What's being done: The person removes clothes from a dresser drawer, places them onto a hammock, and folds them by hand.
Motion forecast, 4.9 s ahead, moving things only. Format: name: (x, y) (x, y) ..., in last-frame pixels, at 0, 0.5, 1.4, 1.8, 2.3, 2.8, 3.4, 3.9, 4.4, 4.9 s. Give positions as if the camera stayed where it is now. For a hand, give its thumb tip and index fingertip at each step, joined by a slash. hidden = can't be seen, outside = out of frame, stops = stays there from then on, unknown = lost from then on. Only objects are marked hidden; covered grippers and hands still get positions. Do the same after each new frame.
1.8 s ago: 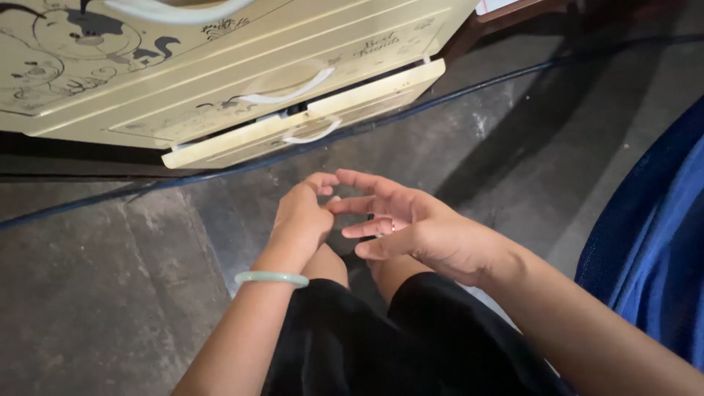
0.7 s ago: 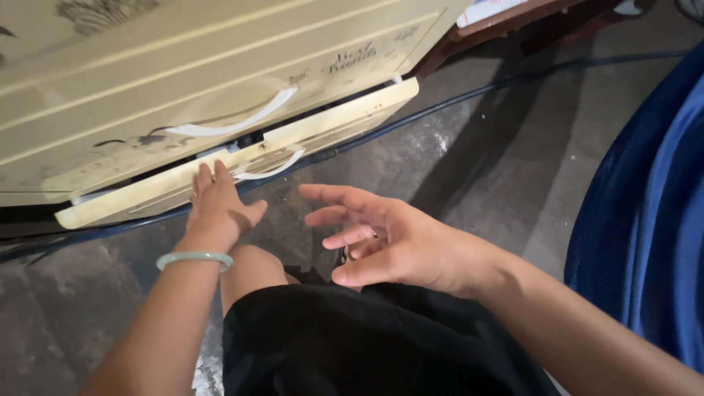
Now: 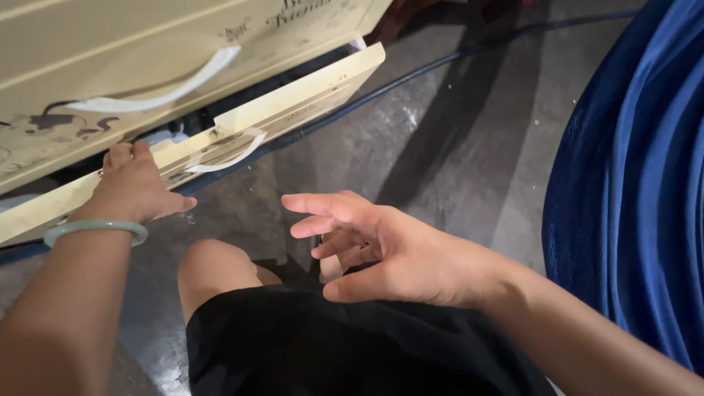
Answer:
cream plastic drawer: (204, 146) (230, 208) (281, 240) stops
neon yellow and black jacket: hidden (128, 170) (128, 170) (182, 191) (212, 199) (362, 322) (392, 366) (403, 270) (429, 353) (408, 356)
left hand: (191, 207)/(137, 147) (231, 270)/(185, 207) (233, 255)/(227, 244) (202, 252)/(187, 244) (226, 263)/(238, 253) outside (300, 283)/(316, 265) (392, 353)/(403, 305) outside (359, 258)/(339, 273)
right hand: (336, 293)/(290, 203) (328, 348)/(272, 245) (314, 394)/(250, 284) (331, 382)/(286, 285) (354, 334)/(318, 280) (398, 238)/(356, 252) outside (515, 226)/(440, 246) (473, 317)/(434, 325) (482, 353)/(443, 346)

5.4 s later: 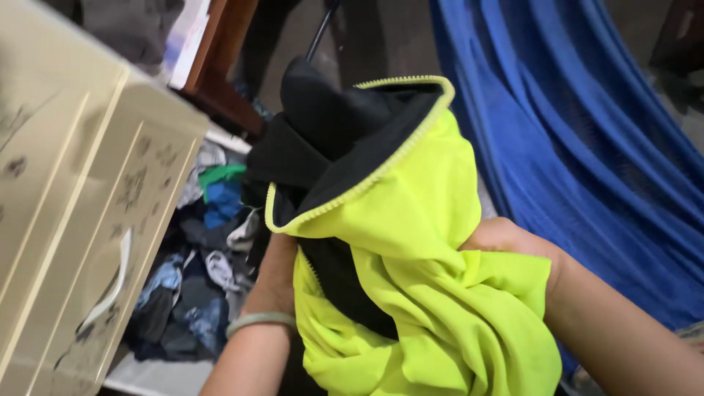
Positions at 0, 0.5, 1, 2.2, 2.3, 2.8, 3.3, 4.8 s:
neon yellow and black jacket: (391, 236) (453, 207) (484, 184) (495, 55) stops
left hand: (294, 150)/(328, 144) (443, 110)/(463, 129) (585, 13)/(553, 48) (453, 149)/(438, 110) (428, 169)/(408, 135) (333, 254)/(303, 232) (274, 297)/(245, 281) (290, 253)/(245, 209)
right hand: (460, 246)/(428, 254) (548, 185)/(516, 185) (613, 94)/(574, 92) (499, 157)/(494, 90) (482, 166)/(467, 102) (390, 235)/(344, 193) (319, 300)/(265, 267) (305, 241)/(262, 235)

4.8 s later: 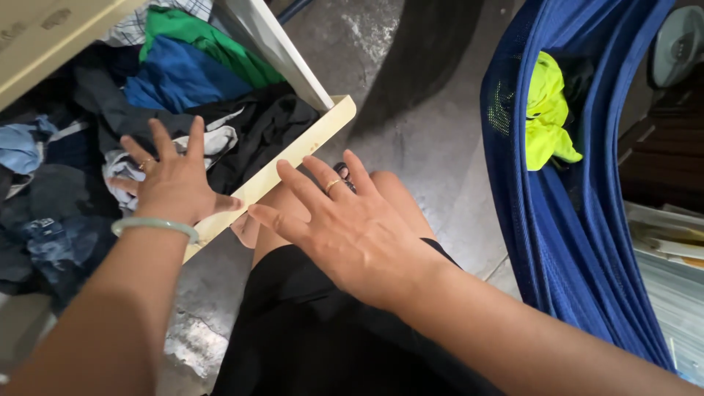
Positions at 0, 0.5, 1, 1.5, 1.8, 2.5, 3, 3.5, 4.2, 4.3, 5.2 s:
bunch of black and dark gray clothes: (225, 132) (219, 134) (208, 147) (167, 190) (226, 150) (480, 97) (682, 150) (554, 168) stops
left hand: (239, 208)/(196, 119) (200, 185)/(203, 153) (182, 199)/(185, 174) (264, 298)/(282, 275) (365, 307)/(381, 297) (388, 190)/outside (590, 173)/outside (501, 194)/(571, 127) (242, 269)/(220, 185) (213, 283)/(191, 197) (140, 306)/(135, 260)
right hand: (316, 236)/(254, 200) (315, 242)/(286, 215) (336, 248)/(285, 194) (304, 302)/(277, 125) (329, 300)/(282, 180) (540, 175)/(578, 121) (700, 214)/outside (525, 241)/(546, 192) (374, 293)/(327, 196) (344, 306)/(278, 213) (255, 337)/(186, 222)

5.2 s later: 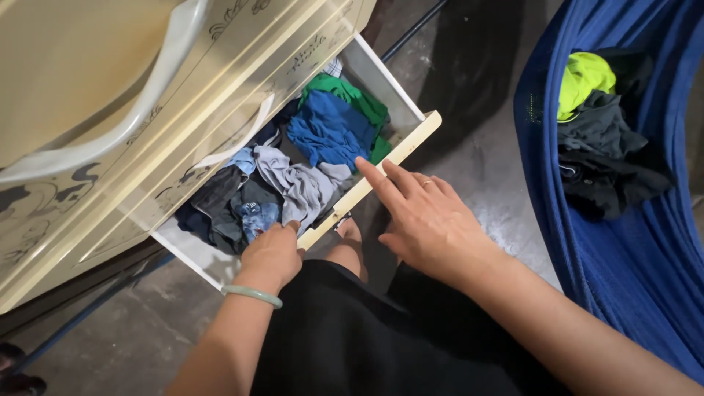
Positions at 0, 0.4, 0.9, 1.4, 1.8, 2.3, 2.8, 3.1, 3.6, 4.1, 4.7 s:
bunch of gray and blue patterned clothes: (275, 198) (275, 198) (275, 198) (275, 198) (275, 198) (275, 198) (275, 198) (275, 198) (275, 198) (290, 193) (311, 204)
left hand: (300, 252)/(295, 226) (303, 265)/(298, 239) (328, 274)/(328, 248) (346, 278)/(351, 260) (332, 261)/(334, 242) (291, 267)/(275, 234) (297, 255)/(275, 223) (305, 240)/(278, 215) (313, 233)/(293, 201) (307, 233)/(291, 223) (319, 254)/(311, 225)
right hand: (387, 242)/(361, 159) (389, 243)/(365, 169) (410, 267)/(375, 207) (420, 268)/(389, 208) (415, 270)/(372, 216) (364, 280)/(313, 236) (356, 274)/(303, 235) (358, 254)/(309, 227) (364, 235)/(321, 217) (377, 239)/(333, 219) (383, 279)/(365, 227)

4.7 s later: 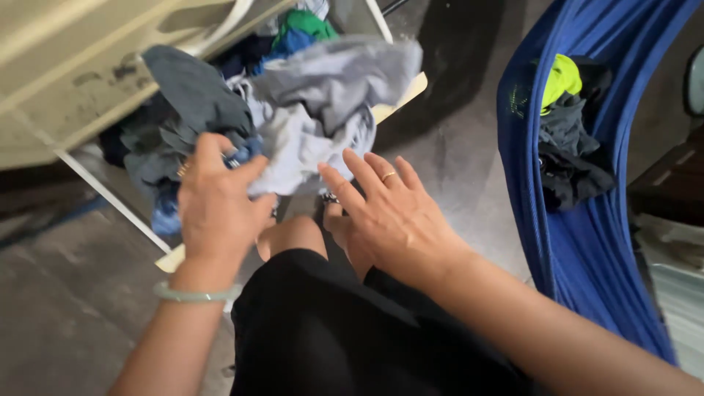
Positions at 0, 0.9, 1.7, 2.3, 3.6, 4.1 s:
bunch of gray and blue patterned clothes: (269, 126) (355, 191) (337, 180) (456, 146) (561, 157) (561, 157)
left hand: (270, 199)/(265, 163) (335, 238)/(359, 217) (321, 234)/(351, 212) (446, 189)/(486, 164) (394, 176)/(404, 133) (272, 210)/(272, 168)
right hand: (339, 226)/(327, 165) (338, 238)/(373, 136) (337, 233)/(381, 188) (461, 187)/(510, 154) (470, 195)/(470, 156) (375, 220)/(361, 176)

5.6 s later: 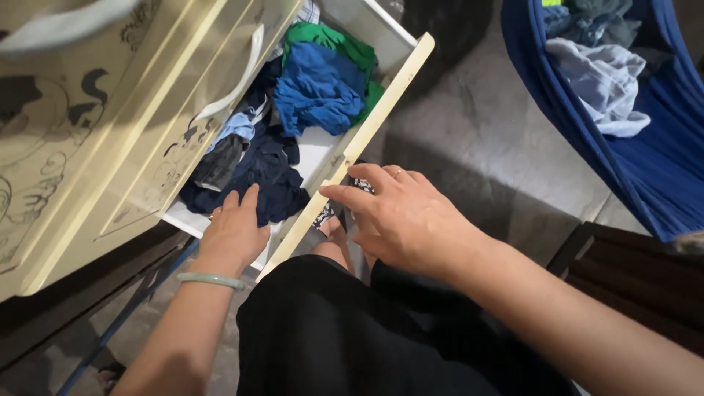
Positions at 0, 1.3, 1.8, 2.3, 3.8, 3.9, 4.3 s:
bunch of charcoal and light blue clothes: (225, 152) (225, 152) (225, 152) (225, 152) (226, 151) (231, 149) (250, 136)
left hand: (266, 232)/(251, 184) (297, 199)/(282, 166) (312, 190)/(297, 162) (299, 188)/(281, 153) (243, 193)/(214, 161) (236, 195)/(220, 159) (296, 195)/(293, 162)
right hand: (361, 237)/(327, 188) (408, 162)/(380, 122) (425, 154)/(393, 126) (397, 168)/(369, 126) (342, 228)/(313, 184) (343, 231)/(314, 189) (358, 248)/(329, 200)

